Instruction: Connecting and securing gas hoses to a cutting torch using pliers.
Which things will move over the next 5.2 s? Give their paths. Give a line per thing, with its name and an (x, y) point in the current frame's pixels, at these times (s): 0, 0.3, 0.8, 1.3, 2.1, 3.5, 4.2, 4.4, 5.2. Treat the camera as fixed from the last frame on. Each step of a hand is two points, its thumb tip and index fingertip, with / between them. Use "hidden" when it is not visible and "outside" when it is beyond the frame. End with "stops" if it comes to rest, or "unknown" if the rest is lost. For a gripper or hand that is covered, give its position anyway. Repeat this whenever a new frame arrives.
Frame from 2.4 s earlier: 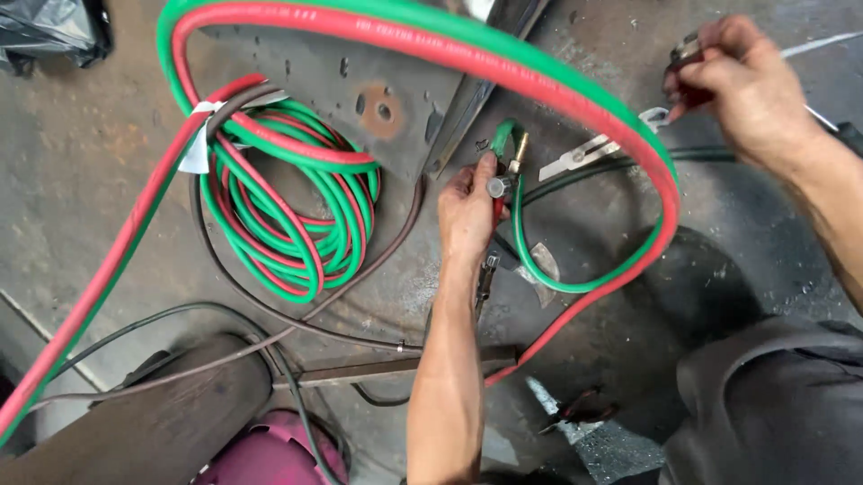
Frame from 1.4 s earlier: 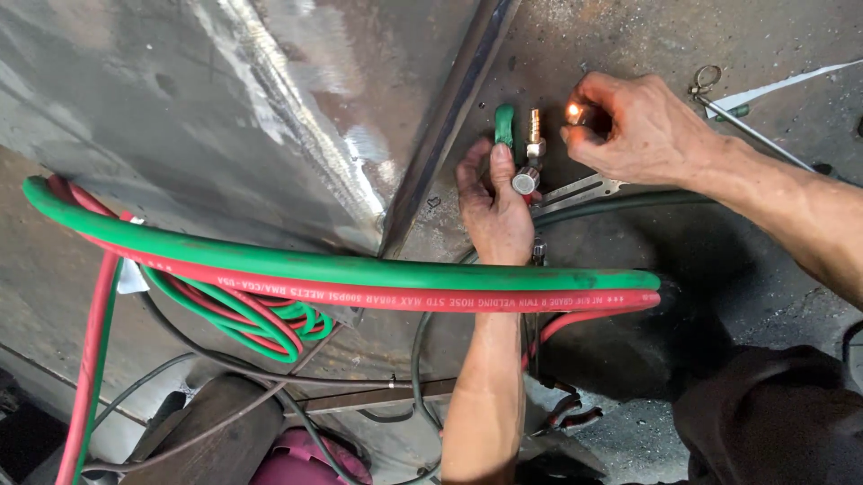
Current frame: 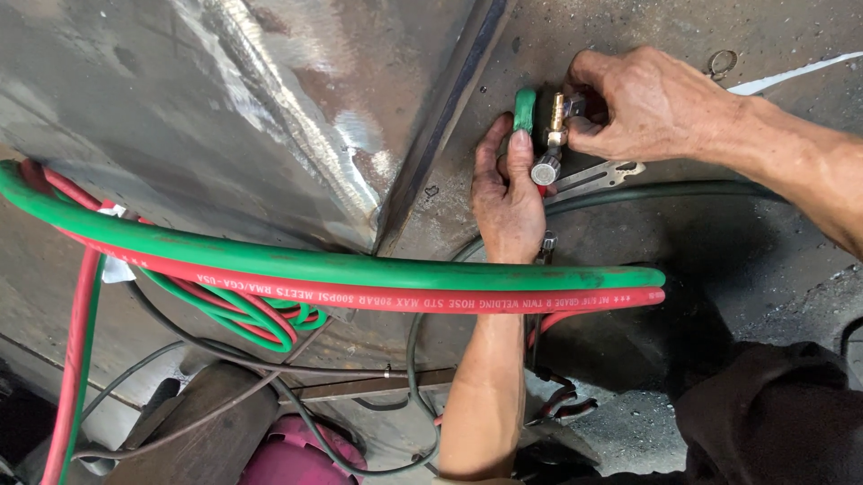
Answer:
red and green twin gas hose: (364, 283) (366, 282) (367, 280) (370, 283) (373, 293) (374, 307) (375, 306) (376, 306) (379, 313)
right hand: (569, 131)/(580, 92) (574, 130)/(584, 89) (577, 127)/(587, 86) (588, 127)/(594, 88) (584, 135)/(591, 94) (577, 143)/(579, 101) (583, 137)/(589, 97) (587, 136)/(592, 97) (590, 134)/(600, 96)

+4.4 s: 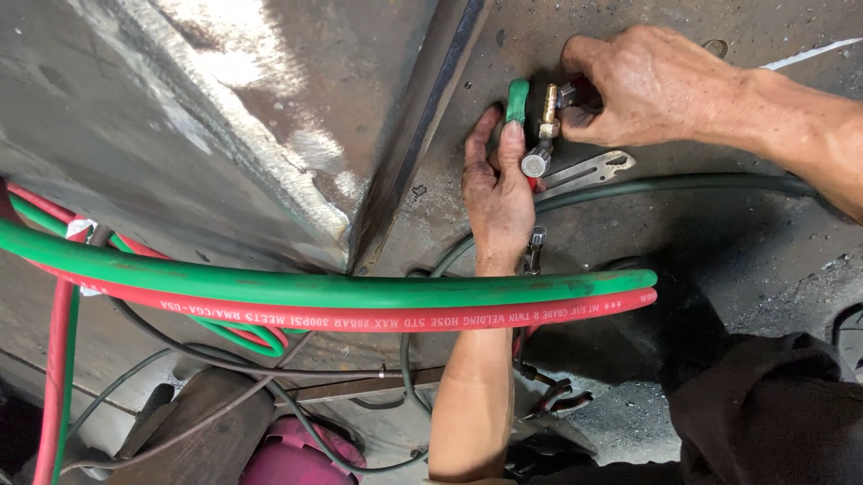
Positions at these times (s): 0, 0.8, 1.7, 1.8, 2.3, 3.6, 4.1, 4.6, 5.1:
red and green twin gas hose: (364, 303) (367, 310) (368, 314) (368, 315) (373, 320) (378, 331) stops
right hand: (572, 120)/(576, 79) (575, 119)/(584, 78) (574, 117)/(584, 79) (573, 119)/(584, 79) (577, 124)/(591, 87) (580, 123)/(587, 85) (583, 121)/(595, 81) stops

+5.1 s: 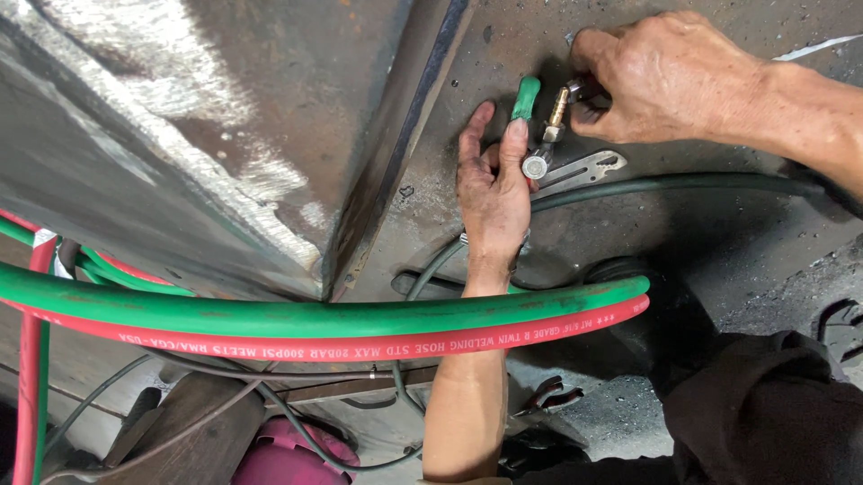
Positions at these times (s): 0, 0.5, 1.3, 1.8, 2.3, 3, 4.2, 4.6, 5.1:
red-handled cutting torch: (534, 174) (535, 174) (540, 174) (538, 174) (509, 167) (511, 171) (316, 418) (359, 435) (401, 428)
red and green twin gas hose: (364, 330) (365, 326) (368, 330) (369, 332) (368, 338) (367, 347) (458, 330) (472, 293) (459, 347)
small lighter: (583, 88) (584, 94) (588, 94) (583, 108) (586, 102) (586, 103) hidden hidden hidden
left hand: (518, 126)/(495, 106) (518, 128)/(493, 108) (521, 128)/(494, 109) (518, 131)/(490, 113) (530, 131)/(483, 112) (539, 133)/(483, 111) (271, 364)/(307, 355) (354, 424)/(363, 410) (387, 415)/(405, 404)
right hand: (581, 114)/(598, 71) (584, 118)/(599, 75) (587, 120)/(602, 70) (584, 136)/(611, 88) (583, 128)/(626, 89) (578, 131)/(618, 89) (529, 364)/(501, 334) (470, 351)/(442, 340) (455, 384)/(444, 367)

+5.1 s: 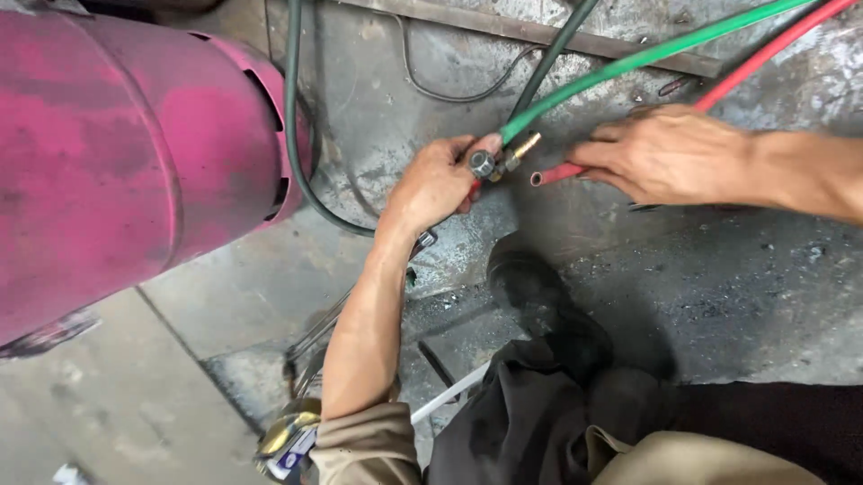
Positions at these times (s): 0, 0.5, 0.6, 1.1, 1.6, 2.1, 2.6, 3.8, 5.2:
red-handled cutting torch: (473, 189) (465, 223) (467, 231) (490, 247) (448, 307) (453, 322) (454, 320) (442, 317) (530, 282)
red and green twin gas hose: (708, 94) (602, 124) (594, 127) (617, 185) (639, 252) (652, 284) (652, 295) (677, 308) (636, 280)
left hand: (500, 140)/(498, 164) (502, 166)/(503, 201) (501, 168)/(504, 204) (509, 204)/(514, 217) (558, 267)/(554, 267) (557, 281)/(560, 279) (557, 284)/(553, 282) (567, 334)/(546, 260) (553, 278)/(561, 301)
right hand: (599, 172)/(578, 154) (655, 118)/(612, 99) (656, 126)/(607, 98) (642, 204)/(613, 170) (659, 262)/(636, 237) (682, 296)/(651, 264) (669, 310)/(654, 282) (698, 315)/(675, 305) (656, 307)/(641, 259)

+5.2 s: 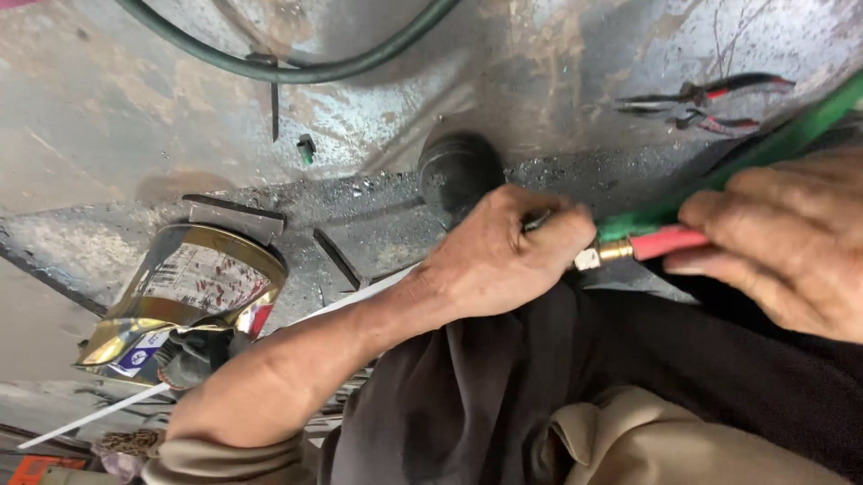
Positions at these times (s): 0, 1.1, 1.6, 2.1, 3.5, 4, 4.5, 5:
red-handled cutting torch: (539, 224) (387, 180) (415, 237) (549, 254) (356, 172) (324, 205) (285, 228) (293, 202)
red and green twin gas hose: (670, 238) (666, 258) (677, 237) (675, 250) (635, 240) (735, 149) (733, 81) (573, 132)
left hand: (585, 231)/(572, 255) (599, 225)/(597, 168) (614, 212)/(586, 204) (594, 225)/(571, 270) (558, 203)/(552, 157) (528, 186)/(513, 134) (498, 233)/(454, 124) (499, 209)/(444, 113)
right hand: (686, 277)/(689, 213) (682, 267)/(646, 303) (663, 246)/(700, 207) (685, 297)/(690, 218) (648, 238)/(614, 251) (787, 170)/(786, 39) (795, 103)/(816, 55) (617, 137)/(594, 65)

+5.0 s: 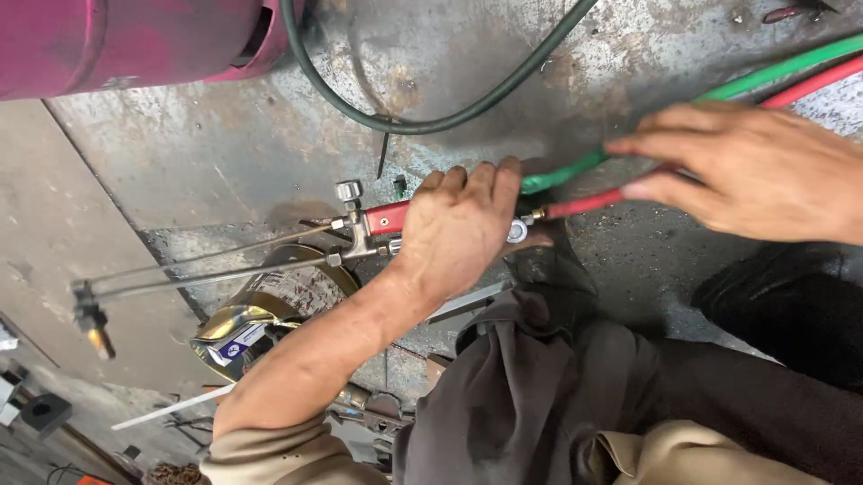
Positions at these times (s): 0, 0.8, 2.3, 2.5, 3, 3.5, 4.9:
red-handled cutting torch: (384, 220) (443, 234) outside outside outside outside outside
red and green twin gas hose: (607, 193) (706, 252) outside outside outside hidden hidden
left hand: (540, 242)/(504, 167) (574, 274)/(575, 226) outside outside outside outside unknown
right hand: (644, 199)/(626, 143) (531, 172)/(504, 113) outside outside outside outside outside

